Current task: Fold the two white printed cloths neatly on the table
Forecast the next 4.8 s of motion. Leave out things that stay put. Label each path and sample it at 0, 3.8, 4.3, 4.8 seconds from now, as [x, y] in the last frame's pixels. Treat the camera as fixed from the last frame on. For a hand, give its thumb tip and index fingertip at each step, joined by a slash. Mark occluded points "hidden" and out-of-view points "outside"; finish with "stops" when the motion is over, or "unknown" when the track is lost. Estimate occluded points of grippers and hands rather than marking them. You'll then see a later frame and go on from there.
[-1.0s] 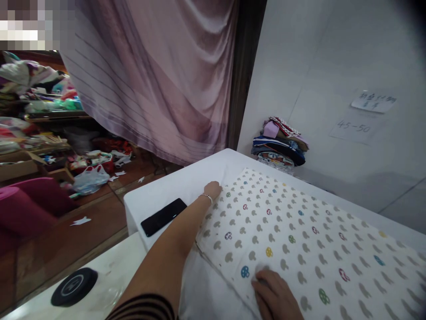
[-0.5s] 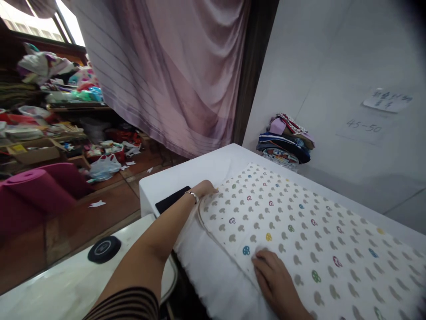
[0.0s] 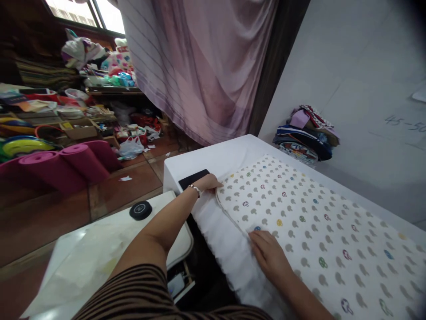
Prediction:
white mushroom-print cloth: [314, 222] [327, 225] [307, 220] [317, 223]

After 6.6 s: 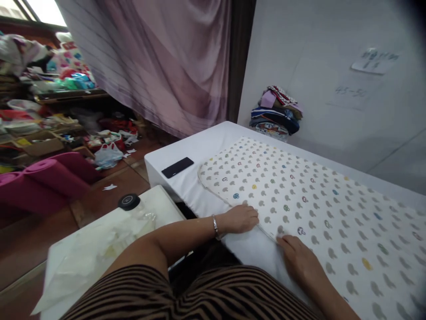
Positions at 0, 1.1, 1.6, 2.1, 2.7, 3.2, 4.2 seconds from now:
white mushroom-print cloth: [310, 196] [293, 186] [285, 185] stops
left hand: [254, 223]/[252, 224] [233, 205]/[234, 207] [220, 197]/[223, 197] [211, 195]/[216, 193] [201, 178]/[198, 183] [198, 181]/[197, 183] [216, 194]/[217, 195]
right hand: [291, 248]/[275, 240] [270, 233]/[261, 227] [268, 234]/[257, 226] [266, 236]/[256, 228] [263, 236]/[255, 229] [264, 236]/[255, 229] [255, 228]/[253, 227]

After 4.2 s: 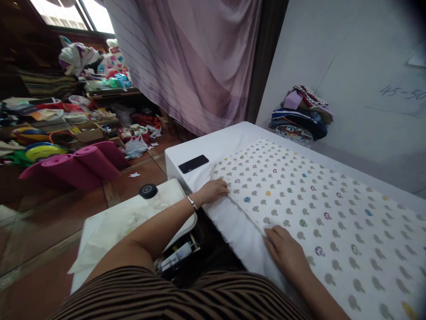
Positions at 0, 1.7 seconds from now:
left hand: [228, 194]/[229, 195] [221, 188]/[225, 193]
right hand: [267, 238]/[264, 235] [264, 238]/[256, 232]

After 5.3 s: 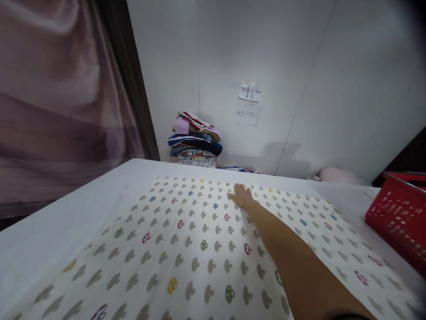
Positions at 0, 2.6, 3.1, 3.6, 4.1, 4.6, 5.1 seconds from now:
white mushroom-print cloth: [225, 233] [225, 233] [225, 233] [225, 233] [240, 237] stops
right hand: [229, 193]/[234, 186] [332, 218]/[334, 211] [356, 259]/[351, 244] [382, 319]/[363, 287] outside outside outside

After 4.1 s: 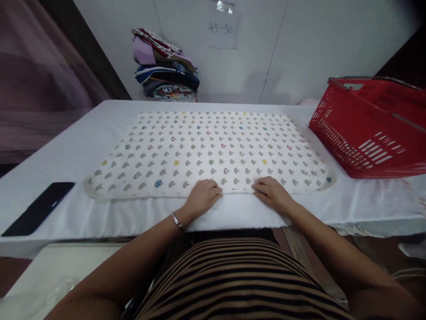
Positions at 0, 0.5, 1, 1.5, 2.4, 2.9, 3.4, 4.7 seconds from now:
left hand: [222, 195]/[221, 194] [221, 190]/[224, 191] [239, 190]/[238, 195] [239, 194]/[242, 195] [240, 195]/[241, 196] [239, 193]/[242, 194] [240, 193]/[242, 193] [252, 190]/[257, 192]
right hand: [255, 192]/[251, 189] [255, 188]/[251, 187] [255, 188]/[250, 186] [254, 195]/[248, 187] [251, 190]/[247, 189] [250, 195]/[246, 191] [250, 191]/[249, 191] [299, 189]/[292, 188]

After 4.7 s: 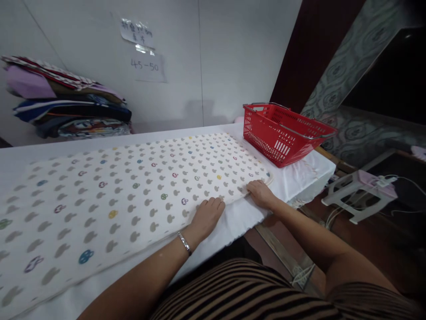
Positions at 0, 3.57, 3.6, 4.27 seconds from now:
white mushroom-print cloth: [160, 173] [146, 189] [146, 190] [141, 193]
left hand: [217, 209]/[222, 210] [148, 259]/[146, 259] [147, 260]/[145, 261] [91, 286]/[96, 282]
right hand: [253, 191]/[249, 193] [186, 236]/[176, 242] [186, 236]/[176, 242] [152, 251]/[149, 257]

